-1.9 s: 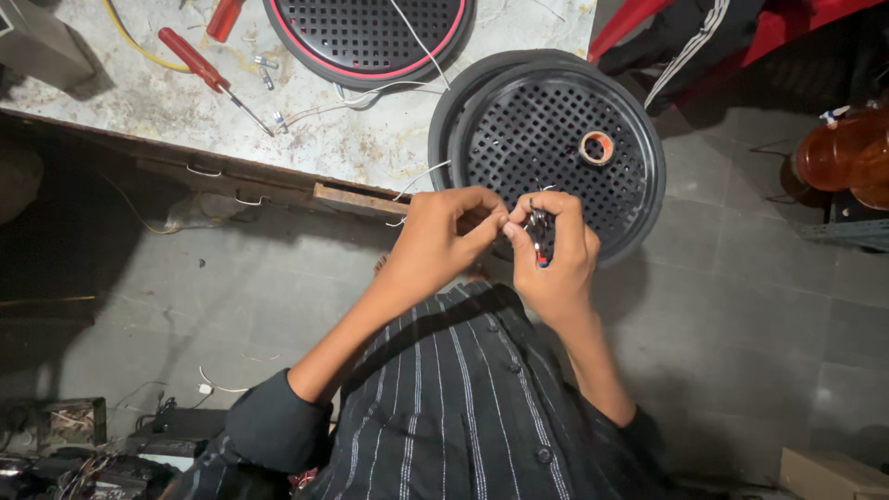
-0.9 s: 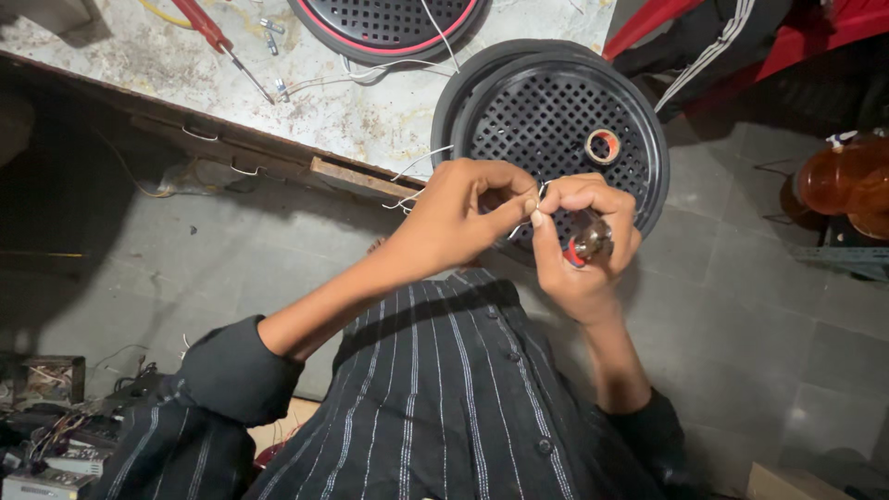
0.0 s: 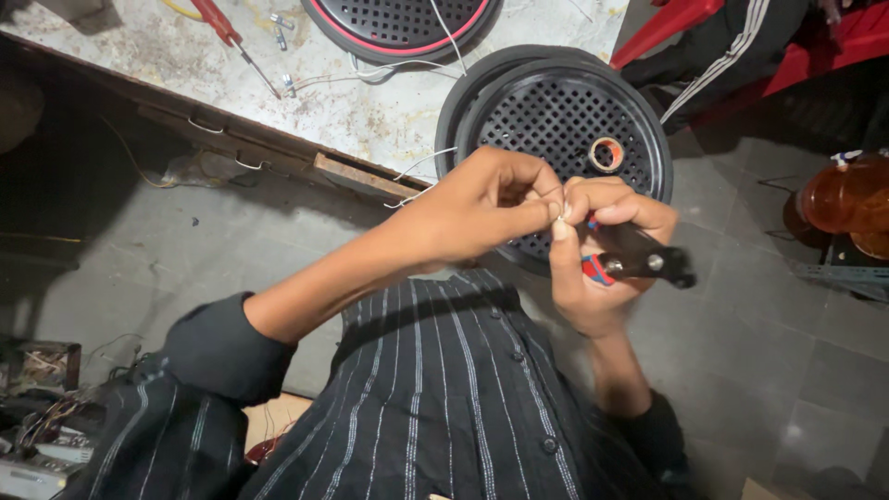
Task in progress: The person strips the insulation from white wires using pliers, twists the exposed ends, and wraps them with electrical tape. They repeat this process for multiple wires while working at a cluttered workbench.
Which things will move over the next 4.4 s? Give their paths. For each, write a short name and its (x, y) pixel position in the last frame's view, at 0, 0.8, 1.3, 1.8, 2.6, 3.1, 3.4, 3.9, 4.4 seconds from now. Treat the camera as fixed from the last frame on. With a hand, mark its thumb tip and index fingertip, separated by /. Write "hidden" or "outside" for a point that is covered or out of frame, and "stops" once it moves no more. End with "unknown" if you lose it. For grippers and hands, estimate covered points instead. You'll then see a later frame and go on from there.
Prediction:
pliers with red and blue handles: (632, 256) (657, 218) (600, 194) (557, 238) (574, 260) (631, 285) (593, 245) (565, 234) (410, 163)
thin white wire: (561, 212) (549, 204) (525, 214) (536, 187) (547, 218) (553, 198) (530, 192) (507, 185) (340, 138)
left hand: (561, 213)/(562, 221) (550, 184)/(551, 200) (537, 187)/(537, 187) (541, 198)/(541, 194) (554, 231)/(557, 225) (548, 203)/(549, 205) (549, 215)/(548, 216) (523, 206)/(516, 210) (364, 149)/(368, 149)
right hand: (558, 220)/(607, 213) (576, 214)/(624, 190) (554, 202)/(568, 184) (528, 242)/(524, 228) (539, 262)/(528, 269) (607, 281)/(617, 272) (560, 247)/(577, 226) (537, 238)/(553, 238) (409, 170)/(409, 178)

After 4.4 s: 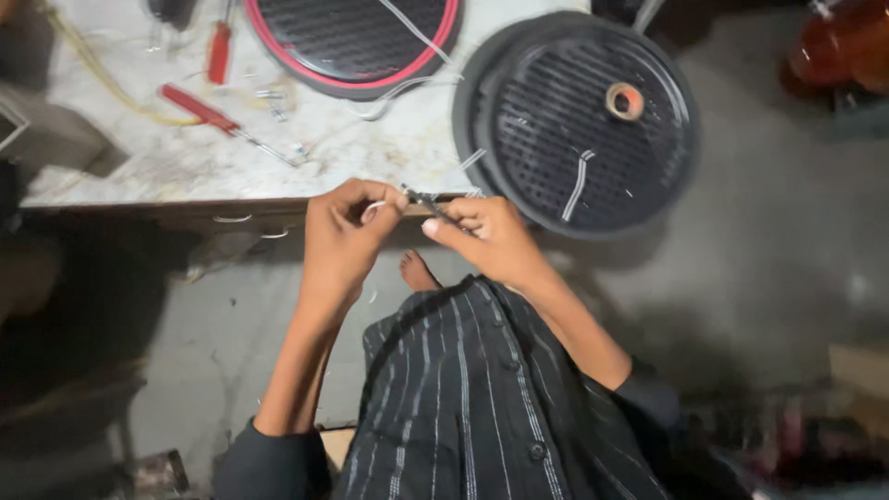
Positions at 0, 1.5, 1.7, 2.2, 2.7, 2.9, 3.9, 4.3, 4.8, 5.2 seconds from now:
pliers with red and blue handles: (444, 215) (445, 150) (445, 150) (445, 150) (445, 150) (445, 150) (445, 150) hidden hidden hidden
thin white wire: (375, 207) (576, 176) (581, 176) (590, 175) (600, 179) (602, 179) (606, 189) (602, 185) (587, 190) (597, 185)
short white twin wire: (578, 187) (618, 155) (616, 163) (615, 172) (621, 176) (622, 178) (625, 188) (619, 185) (615, 185) (625, 183)
left hand: (399, 210)/(403, 208) (588, 177)/(587, 179) (588, 177)/(584, 181) (589, 180)/(585, 181) (598, 184)/(593, 187) (600, 186)/(594, 189) (600, 196)/(595, 194) (594, 191)/(567, 170) (597, 183)/(551, 168) (601, 182)/(553, 168)
right hand: (445, 214)/(446, 220) (619, 163)/(616, 150) (610, 164)/(612, 157) (613, 174)/(615, 169) (622, 176)/(622, 167) (623, 177)/(623, 168) (626, 191)/(624, 179) (622, 188)/(627, 179) (619, 184)/(618, 186) (629, 187)/(634, 176)

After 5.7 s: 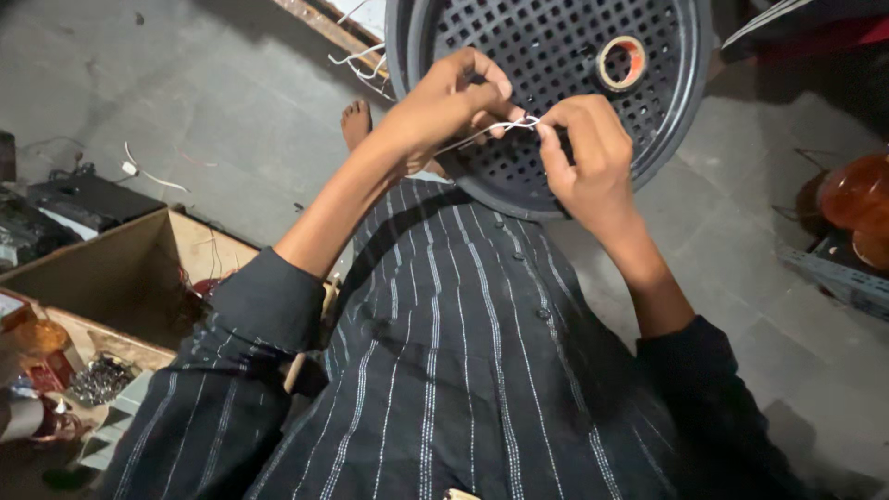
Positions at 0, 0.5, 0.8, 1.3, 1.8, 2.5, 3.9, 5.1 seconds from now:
thin white wire: (497, 128) (509, 125) (525, 116) (530, 104) (518, 90) (530, 99) (518, 121) (517, 129)
short white twin wire: (514, 125) (520, 122) (533, 112) (534, 107) (526, 128) (521, 154) (496, 160) (528, 137)
left hand: (505, 93)/(500, 84) (507, 113)/(513, 119) (525, 112)/(527, 120) (522, 107)/(527, 115) (513, 95)/(517, 100) (525, 99)/(530, 101) (524, 129)/(523, 144) (523, 138)/(513, 136)
right hand: (545, 126)/(553, 122) (546, 119)/(557, 114) (546, 115)/(556, 110) (536, 111)/(537, 114) (545, 109)/(547, 109) (543, 106)/(538, 110) (546, 129)/(550, 117) (537, 141)/(546, 138)

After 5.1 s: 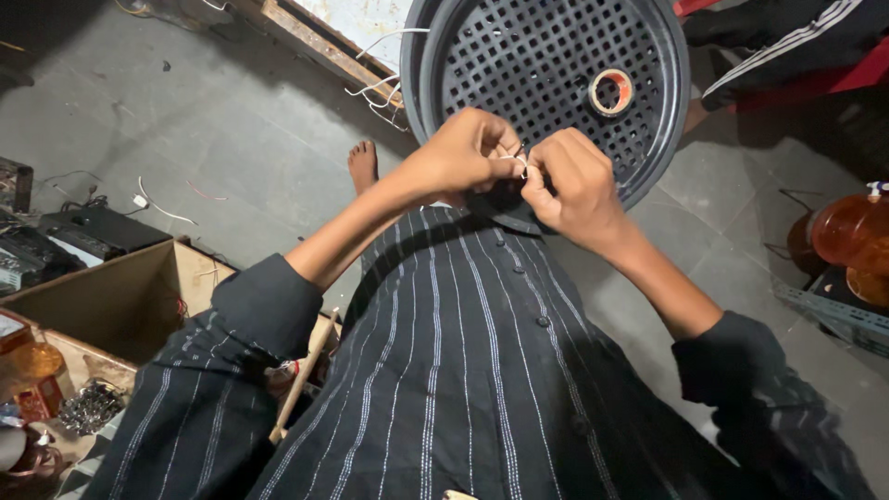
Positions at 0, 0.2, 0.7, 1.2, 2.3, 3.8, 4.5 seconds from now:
short white twin wire: (524, 167) (526, 174) (521, 181) (521, 181) (521, 184) (497, 176) (499, 181)
left hand: (519, 168)/(511, 166) (514, 174)/(513, 160) (513, 178)/(510, 171) (512, 178)/(513, 168) (512, 179)/(511, 173) (516, 156)/(511, 159) (506, 150)/(506, 164)
right hand: (532, 171)/(540, 168) (526, 174)/(535, 180) (535, 187)/(539, 175) (523, 184)/(526, 177) (536, 194)/(538, 179) (535, 167)/(530, 166) (533, 151)/(530, 154)

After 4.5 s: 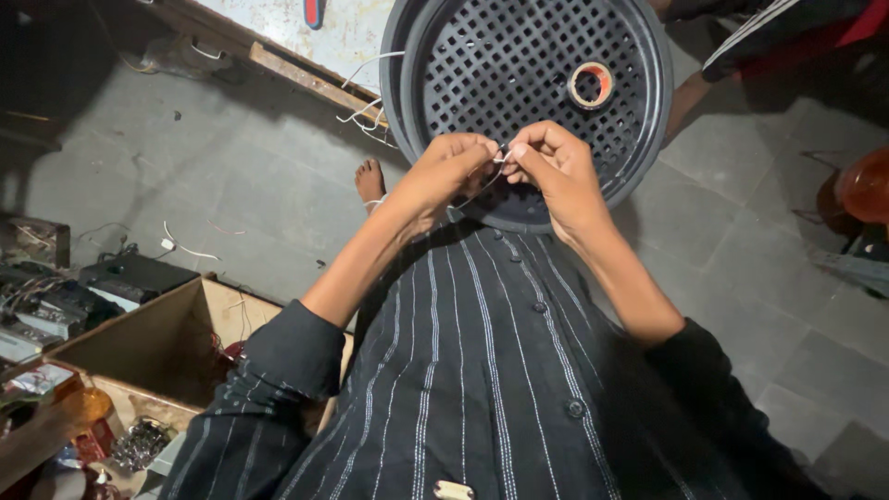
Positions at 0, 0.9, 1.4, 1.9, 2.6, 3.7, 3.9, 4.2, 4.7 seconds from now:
thin white wire: (500, 157) (496, 165) (494, 163) (490, 167) (499, 180) (498, 180) (500, 183) stops
short white twin wire: (490, 181) (481, 190) (462, 200) (501, 170) (507, 182) (509, 181) (509, 184) stops
left hand: (493, 150)/(496, 164) (495, 168)/(497, 172) (495, 173)/(492, 172) (497, 176)/(491, 172) (499, 188)/(493, 175) (497, 188)/(493, 179) stops
right hand: (518, 148)/(516, 150) (506, 160)/(511, 157) (514, 161)/(515, 156) (511, 171)/(513, 162) (517, 184)/(520, 189) (517, 183)/(519, 171) (518, 181)/(520, 174) stops

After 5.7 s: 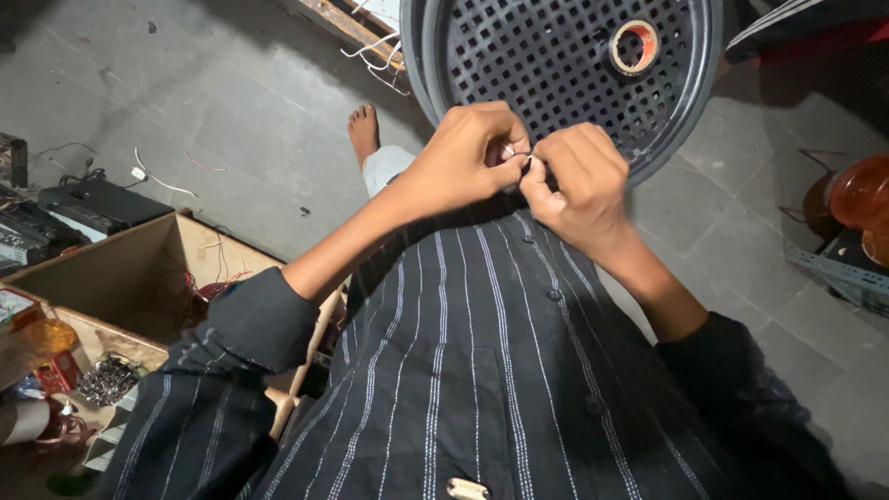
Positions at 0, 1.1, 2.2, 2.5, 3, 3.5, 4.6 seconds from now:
thin white wire: (522, 154) (528, 155) (525, 152) (517, 147) (531, 145) (526, 115) (507, 74)
short white twin wire: (531, 157) (404, 146) (392, 170) (525, 149) (526, 153) (485, 165) hidden
left hand: (520, 159)/(512, 149) (521, 166)/(520, 147) (516, 159)/(519, 143) (517, 155)/(515, 143) (527, 143)/(529, 150) (517, 119)/(521, 127) (515, 74)/(499, 79)
right hand: (534, 159)/(543, 156) (538, 162)/(546, 156) (538, 151)/(538, 164) (562, 142)/(561, 146) (547, 139)/(553, 134) (536, 129)/(547, 118) (646, 103)/(652, 101)

